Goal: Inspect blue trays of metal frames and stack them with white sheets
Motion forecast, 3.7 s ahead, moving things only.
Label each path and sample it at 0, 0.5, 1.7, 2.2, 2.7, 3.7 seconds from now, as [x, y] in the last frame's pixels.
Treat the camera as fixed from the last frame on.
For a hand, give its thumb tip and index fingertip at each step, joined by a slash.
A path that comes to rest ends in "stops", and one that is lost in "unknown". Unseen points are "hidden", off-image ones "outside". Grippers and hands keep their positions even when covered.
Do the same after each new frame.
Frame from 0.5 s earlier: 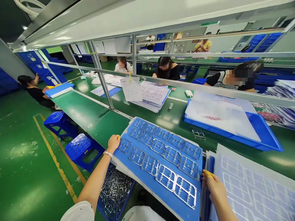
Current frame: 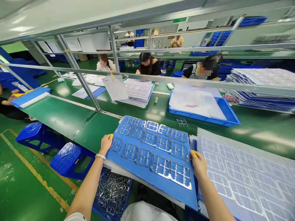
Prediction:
blue tray of metal frames: [152, 157] [155, 146] [273, 195] outside outside [257, 179]
left hand: [111, 136]/[114, 136] [111, 130]/[112, 130] [172, 146]/[171, 143] [198, 151]/[195, 148] [183, 147]/[182, 145] [142, 133]/[143, 135]
right hand: [190, 152]/[188, 150] [198, 144]/[197, 142] outside unknown

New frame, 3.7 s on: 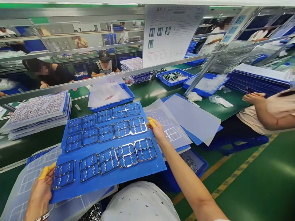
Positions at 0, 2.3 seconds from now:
blue tray of metal frames: [107, 146] [131, 151]
right hand: [148, 119]/[146, 118] [174, 132]/[171, 129]

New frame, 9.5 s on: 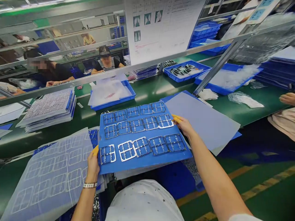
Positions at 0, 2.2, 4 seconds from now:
translucent white sheet: [53, 173] [3, 208] [28, 196]
left hand: [100, 149]/[100, 146] [86, 174]/[89, 164] outside
right hand: [172, 118]/[171, 117] [101, 137]/[104, 134] [93, 141]/[95, 142]

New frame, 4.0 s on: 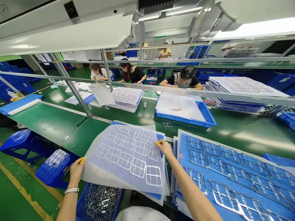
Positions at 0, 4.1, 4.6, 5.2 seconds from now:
translucent white sheet: [125, 157] [243, 185] stops
blue tray of metal frames: [129, 158] [133, 136] [130, 146] [149, 150]
right hand: [157, 143]/[157, 144] [163, 138]/[163, 139] [169, 135]/[169, 135] [194, 144]/[193, 141]

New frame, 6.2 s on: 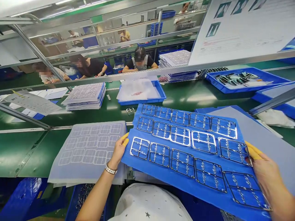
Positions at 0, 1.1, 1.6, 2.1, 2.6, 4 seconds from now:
blue tray of metal frames: [187, 150] [171, 145] [176, 144] [173, 144] [160, 144] [135, 144]
left hand: [129, 138]/[129, 133] [119, 144]/[118, 138] [123, 144]/[123, 138] [119, 145]/[119, 139] [111, 146]/[109, 140] [93, 151]/[93, 148]
right hand: [237, 143]/[239, 144] [215, 133]/[214, 129] [214, 132]/[217, 133] [216, 134]/[216, 131] [207, 129]/[205, 126] [178, 124]/[175, 121]

